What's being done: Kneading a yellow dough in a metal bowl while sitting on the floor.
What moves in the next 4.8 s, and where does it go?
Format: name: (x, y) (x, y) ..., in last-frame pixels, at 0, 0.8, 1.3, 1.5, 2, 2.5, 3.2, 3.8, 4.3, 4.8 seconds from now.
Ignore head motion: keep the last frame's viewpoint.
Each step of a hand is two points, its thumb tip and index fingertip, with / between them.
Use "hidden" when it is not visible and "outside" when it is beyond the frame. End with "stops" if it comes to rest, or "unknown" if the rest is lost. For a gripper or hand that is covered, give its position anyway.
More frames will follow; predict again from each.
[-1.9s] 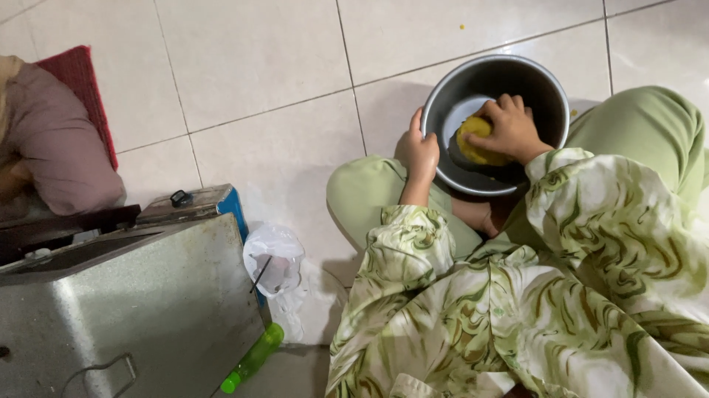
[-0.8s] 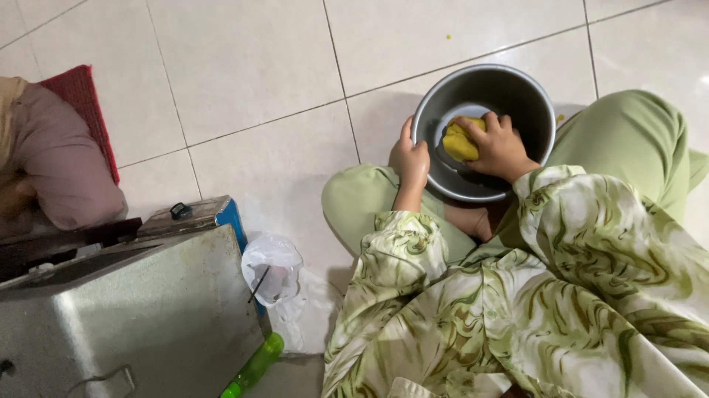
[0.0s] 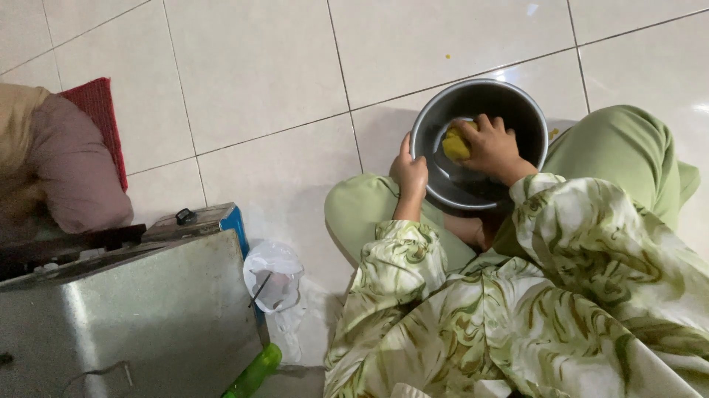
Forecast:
yellow dough: (461, 143) (465, 146) (473, 149) (476, 149) (470, 148) (471, 165) (466, 176) (476, 161) (476, 159) (477, 140)
round metal bowl: (480, 145) (477, 138) (471, 149) (474, 148) (473, 149) (473, 148) (473, 158) (470, 147) stops
left hand: (420, 157)/(412, 133) (422, 153)/(407, 123) (465, 173)/(454, 126) (466, 165)/(459, 132) (459, 172)/(470, 145) (474, 167)/(470, 135) (483, 189)/(470, 151) (485, 174)/(474, 136) (474, 179)/(489, 139) (481, 153)/(466, 115)
right hand: (463, 164)/(459, 124) (475, 170)/(457, 128) (532, 118)/(544, 98) (514, 126)/(519, 105) (516, 127)/(520, 108) (515, 129)/(520, 108) (518, 126)/(516, 110) (526, 126)/(526, 105) stops

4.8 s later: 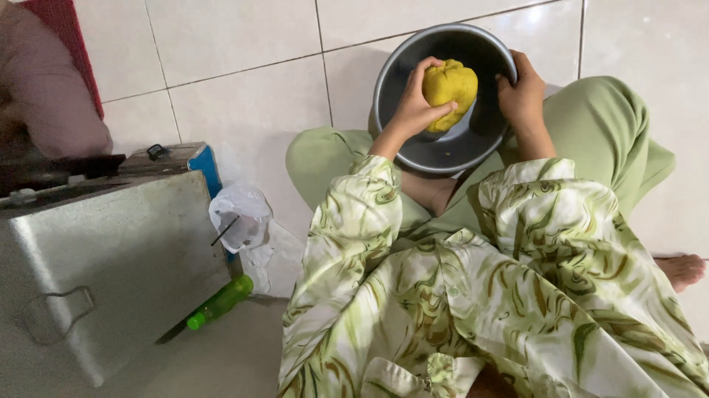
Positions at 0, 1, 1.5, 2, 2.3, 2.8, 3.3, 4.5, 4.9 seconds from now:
yellow dough: (449, 93) (449, 97) (462, 105) (451, 101) (436, 106) (429, 111) (432, 118) (422, 115) (436, 87)
left hand: (452, 108)/(439, 63) (457, 111)/(442, 71) (463, 125)/(464, 80) (453, 124)/(431, 85) (433, 131)/(424, 95) (404, 124)/(396, 95) (432, 143)/(425, 90) (390, 86)/(373, 54) (384, 89)/(380, 54)
right hand: (504, 80)/(505, 54) (505, 79)/(508, 52) (507, 78)/(509, 47) (507, 79)/(510, 49) (422, 123)/(422, 90) (426, 83)/(430, 77) (427, 135)/(425, 92) (427, 136)/(414, 91) (440, 111)/(428, 71)

